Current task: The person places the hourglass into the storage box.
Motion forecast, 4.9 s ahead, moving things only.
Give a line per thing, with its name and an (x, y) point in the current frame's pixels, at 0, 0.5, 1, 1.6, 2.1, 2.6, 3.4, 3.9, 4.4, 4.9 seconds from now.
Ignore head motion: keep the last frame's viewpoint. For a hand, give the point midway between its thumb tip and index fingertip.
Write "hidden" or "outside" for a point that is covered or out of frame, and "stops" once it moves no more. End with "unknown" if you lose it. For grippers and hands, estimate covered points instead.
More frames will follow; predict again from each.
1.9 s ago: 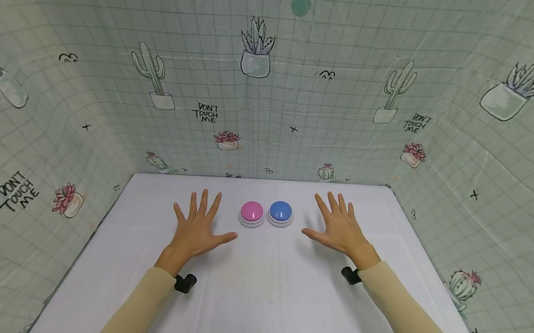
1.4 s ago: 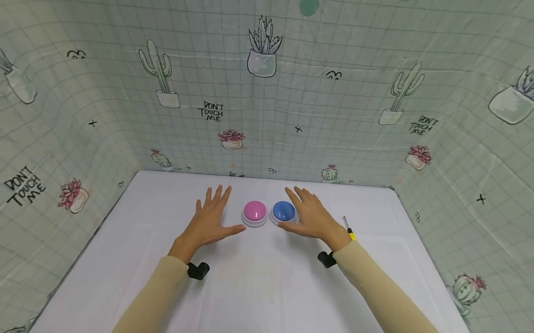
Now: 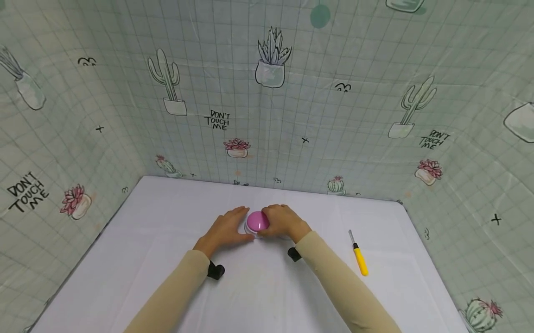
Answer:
pink push button with white base: (257, 222) (254, 227) (249, 237) (259, 252) (273, 260) (280, 263) (280, 261) (282, 247) stops
left hand: (254, 221) (253, 227) (249, 239) (257, 252) (270, 259) (276, 262) (272, 261) (273, 248) (269, 247) (268, 240)
right hand: (262, 223) (259, 228) (255, 240) (263, 253) (276, 259) (287, 263) (291, 263) (296, 250) stops

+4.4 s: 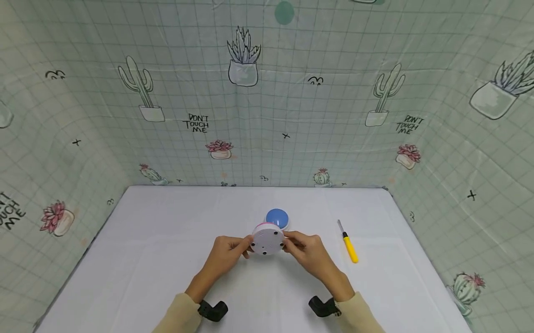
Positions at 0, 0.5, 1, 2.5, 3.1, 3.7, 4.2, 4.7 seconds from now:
pink push button with white base: (267, 239) (268, 240) (267, 235) (263, 240) (258, 237) (258, 245) (260, 236) (255, 233)
small white battery cover: hidden (267, 230) (271, 226) (272, 236) (268, 236) (268, 249) (266, 244) (260, 242)
left hand: (257, 244) (256, 237) (262, 232) (258, 233) (258, 235) (260, 243) (254, 234) (256, 232)
right hand: (283, 238) (284, 242) (281, 240) (273, 233) (269, 233) (269, 229) stops

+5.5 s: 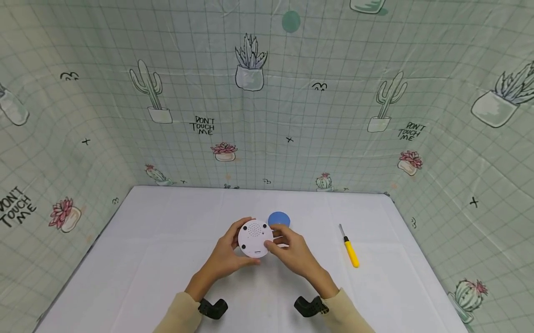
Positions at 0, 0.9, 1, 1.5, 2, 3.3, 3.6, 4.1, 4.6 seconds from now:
pink push button with white base: (255, 238) (259, 242) (258, 243) (256, 244) (255, 245) (254, 248) stops
right hand: (268, 234) (269, 244) (268, 245) (265, 249) (263, 254) (262, 255) stops

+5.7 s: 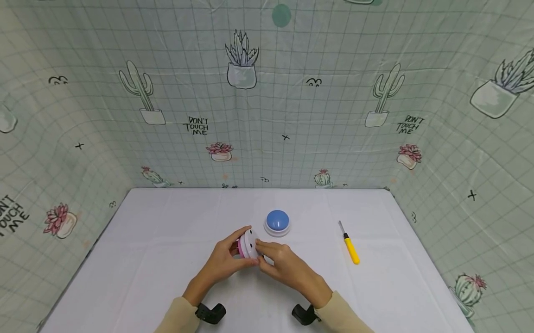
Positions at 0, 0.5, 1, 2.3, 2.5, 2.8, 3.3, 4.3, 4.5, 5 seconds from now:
pink push button with white base: (249, 245) (250, 245) (252, 249) (254, 254) (251, 254) (243, 250) (245, 247) (243, 241) (243, 243) (246, 247)
small white battery cover: (255, 252) (258, 248) (260, 247) (259, 254) (266, 252) (281, 254) (291, 269) stops
left hand: (258, 241) (258, 242) (259, 243) (258, 252) (255, 251) (246, 249) (246, 247) (246, 240) (248, 242) (250, 246)
right hand: (258, 252) (262, 249) (265, 249) (270, 249) (276, 249) (290, 253) (299, 264) (299, 265) (300, 264) (312, 257)

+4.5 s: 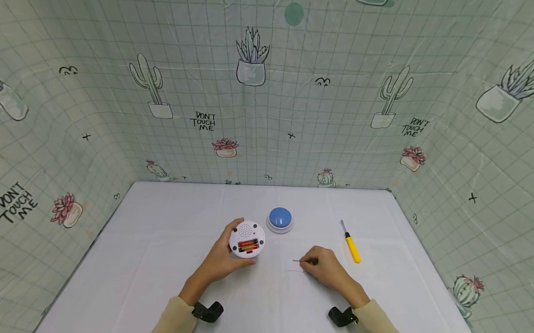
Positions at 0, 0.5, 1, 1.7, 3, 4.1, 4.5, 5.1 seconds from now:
pink push button with white base: (247, 239) (250, 243) (256, 247) (259, 247) (254, 243) (256, 241) (257, 242) (258, 246)
yellow-handled screwdriver: (350, 241) (350, 241) (350, 241) (351, 242) (351, 238) (300, 248) stops
left hand: (252, 238) (254, 242) (260, 246) (262, 245) (259, 242) (261, 241) stops
right hand: (302, 262) (314, 255) (340, 235) (351, 238) (349, 234) (301, 249) stops

